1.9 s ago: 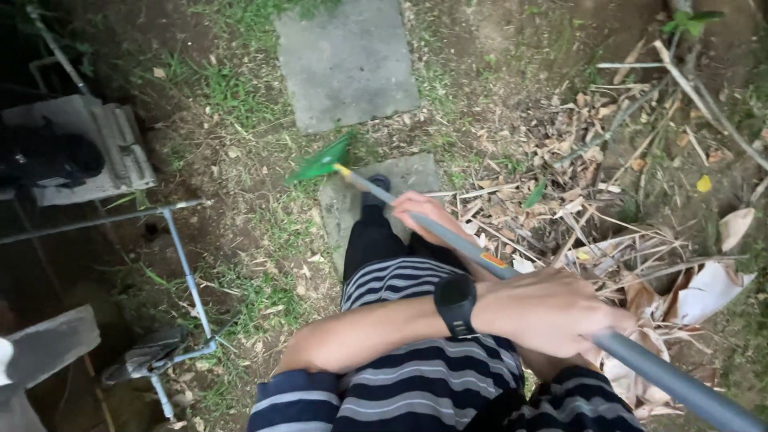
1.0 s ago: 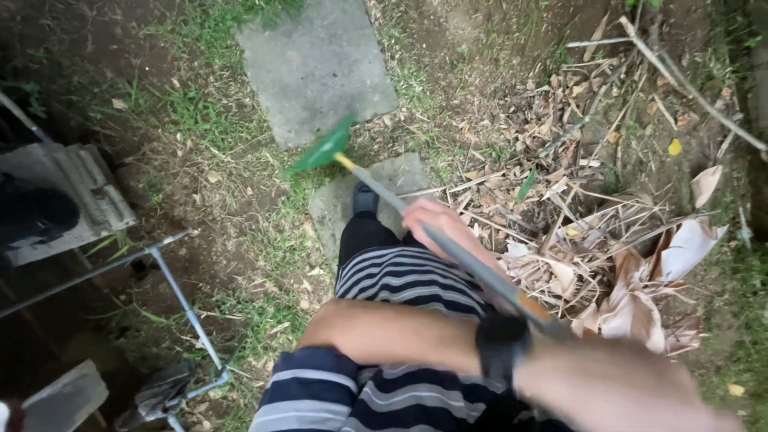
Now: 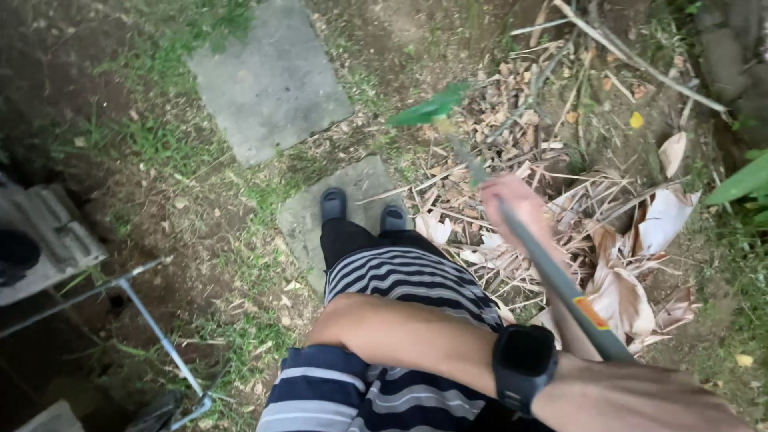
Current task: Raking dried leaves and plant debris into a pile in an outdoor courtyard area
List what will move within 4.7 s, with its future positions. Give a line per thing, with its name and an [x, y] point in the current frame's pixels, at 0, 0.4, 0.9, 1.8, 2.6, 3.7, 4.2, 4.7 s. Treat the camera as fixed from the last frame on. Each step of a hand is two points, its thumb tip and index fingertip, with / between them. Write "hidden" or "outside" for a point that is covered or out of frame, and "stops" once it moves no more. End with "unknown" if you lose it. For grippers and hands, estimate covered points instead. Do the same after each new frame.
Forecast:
green leaf rake with gray handle: [518, 228] [515, 231] [564, 230] [554, 208] [525, 223] [486, 379] [454, 367] [446, 343]
left hand: [646, 424]/[617, 341] [680, 356]/[712, 367] outside [579, 357]/outside [534, 395]/[484, 388] [466, 415]/[468, 413] [436, 324]/[441, 321] [432, 301]/[437, 295]
right hand: [483, 199]/[478, 195] [472, 204]/[462, 204] [513, 200]/[506, 197] [528, 173]/[520, 169] [508, 180]/[493, 178] [507, 428]/[528, 425] [467, 392]/[463, 401] [457, 367]/[458, 371]

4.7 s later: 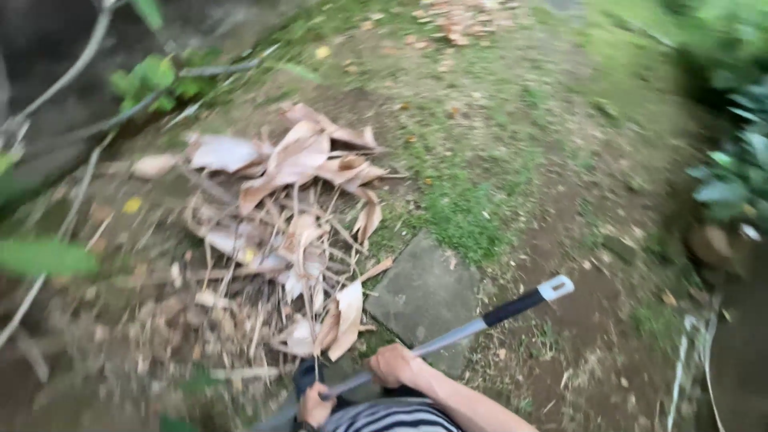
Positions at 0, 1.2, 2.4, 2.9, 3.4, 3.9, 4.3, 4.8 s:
green leaf rake with gray handle: [366, 376] [360, 329] [403, 157] [416, 209] [414, 160] [413, 105] [397, 189] [336, 243]
pile of dried leaves and twigs: [276, 234] [276, 234] [301, 187] [305, 207] [304, 189] [295, 173] [291, 191] [280, 197]
left hand: [336, 397]/[330, 390] [327, 342]/[324, 355] [407, 144]/[410, 143] [398, 224]/[399, 228] [416, 147]/[419, 149] [424, 87]/[424, 90] [390, 186]/[396, 180] [334, 241]/[333, 236]
right hand: [373, 376]/[379, 369] [373, 323]/[383, 313] [466, 100]/[444, 105] [443, 175]/[431, 181] [469, 99]/[458, 94] [516, 48]/[492, 44] [449, 138]/[439, 137] [382, 207]/[393, 198]

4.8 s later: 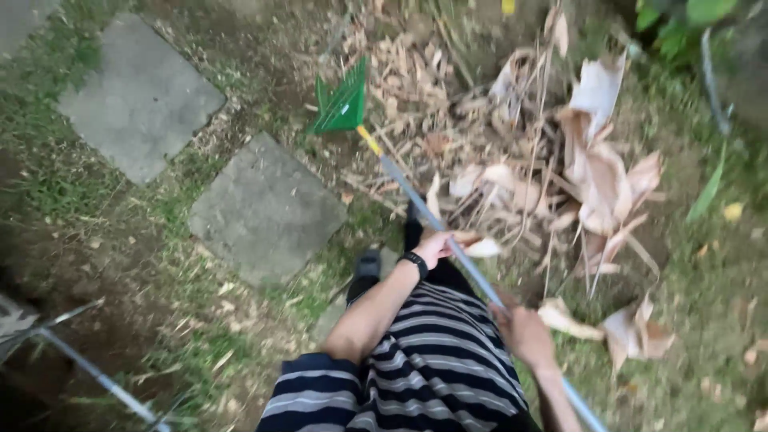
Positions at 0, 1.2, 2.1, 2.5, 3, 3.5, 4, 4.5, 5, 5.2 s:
green leaf rake with gray handle: [450, 240] [404, 122] [439, 129] [530, 170] [526, 175] [504, 185] [563, 165] [500, 219] [581, 268] [632, 280]
pile of dried leaves and twigs: [522, 168] [522, 168] [489, 68] [549, 88] [556, 90] [548, 92] [580, 78] [562, 116] [566, 130] [572, 133]
left hand: [454, 236]/[460, 235] [416, 151]/[417, 144] [418, 114]/[405, 110] [534, 181]/[525, 178] [514, 173]/[512, 180] [485, 182]/[478, 187] [569, 169]/[562, 173] [479, 201]/[471, 200] [585, 269]/[585, 273] [643, 288]/[639, 295]
right hand: [490, 306]/[501, 321] [432, 134]/[429, 131] [456, 127]/[459, 146] [588, 221]/[585, 217] [583, 213]/[574, 199] [544, 190]/[533, 185] [643, 222]/[629, 208] [533, 230]/[526, 214] [651, 347]/[656, 317] [732, 407]/[730, 362]

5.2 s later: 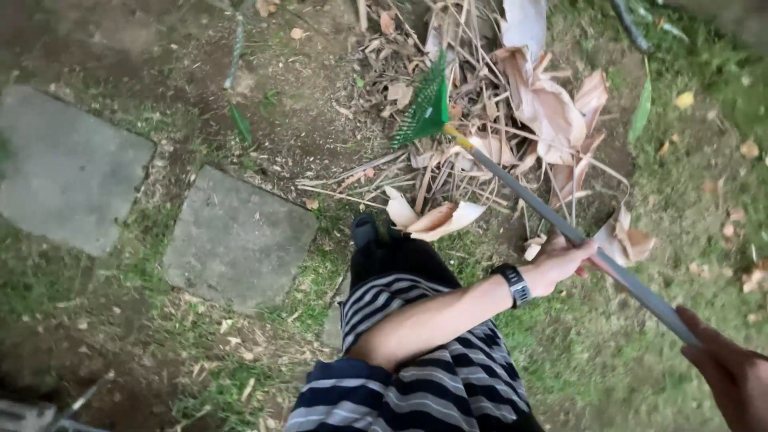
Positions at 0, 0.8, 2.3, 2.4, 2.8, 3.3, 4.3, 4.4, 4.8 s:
green leaf rake with gray handle: [582, 242] [476, 250] [441, 229] [453, 233] [375, 271] [345, 313] [323, 274] [352, 259] [420, 227]
pile of dried leaves and twigs: [492, 108] [488, 122] [437, 127] stops
left hand: [595, 246]/[593, 252] [447, 219]/[449, 215] [385, 389]/[391, 385] [388, 380]/[392, 377] [381, 385]/[386, 379] [362, 426]/[363, 420] [336, 423]/[335, 418] [353, 412]/[358, 406] [366, 377]/[373, 373]
right hand: [686, 350]/[680, 307] [505, 279]/[497, 267] [525, 266]/[515, 254] [559, 285]/[550, 271] [453, 291]/[451, 281] [372, 324]/[373, 307] [402, 281]/[398, 263] [433, 270]/[433, 254] [533, 257]/[550, 244]

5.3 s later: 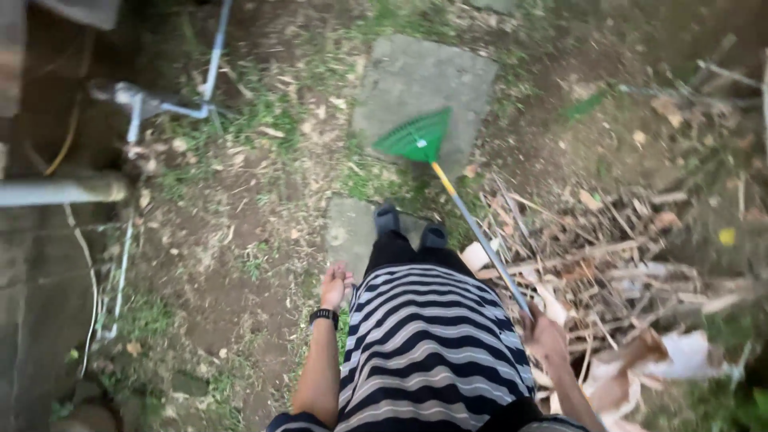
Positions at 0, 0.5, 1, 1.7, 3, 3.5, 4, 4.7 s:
green leaf rake with gray handle: [475, 228] [411, 199] [279, 137] [268, 108] [230, 80] [274, 142] [249, 152] [276, 209]
left hand: [344, 269]/[346, 265] [316, 293]/[319, 292] [220, 300]/[223, 293] [236, 289]/[244, 290] [220, 262]/[226, 257] [238, 285]/[244, 282] [208, 297]/[214, 291] [216, 314]/[225, 314]
right hand: [520, 313]/[525, 306] [442, 252]/[450, 243] [318, 182]/[326, 176] [314, 146]/[318, 136] [263, 118]/[268, 105] [302, 185]/[303, 165] [266, 195]/[269, 173] [289, 259]/[293, 235]

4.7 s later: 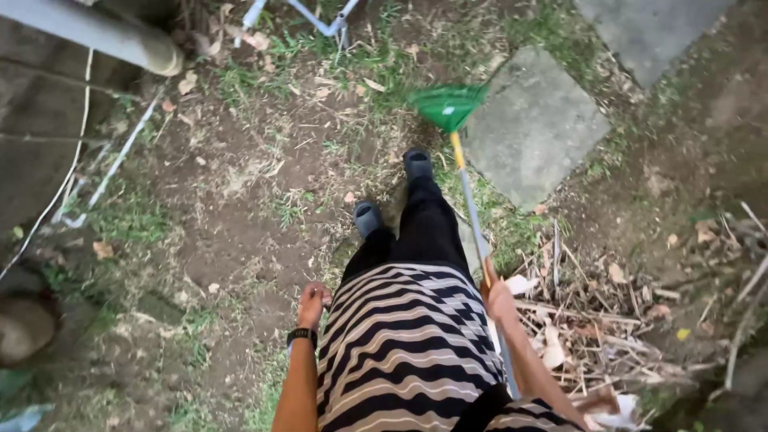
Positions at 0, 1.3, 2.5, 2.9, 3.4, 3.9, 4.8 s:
green leaf rake with gray handle: [475, 222] [459, 281] [562, 386] [561, 386] [553, 398] [562, 399] outside
left hand: [322, 286]/[326, 288] [332, 280]/[336, 275] [409, 369]/[409, 364] [405, 342]/[407, 337] [397, 338]/[399, 333] [383, 333]/[385, 329] [439, 331]/[438, 328]
right hand: [483, 283]/[485, 257] [494, 384]/[496, 349] outside/[579, 411] [565, 399]/[559, 388] outside/[573, 425] outside outside

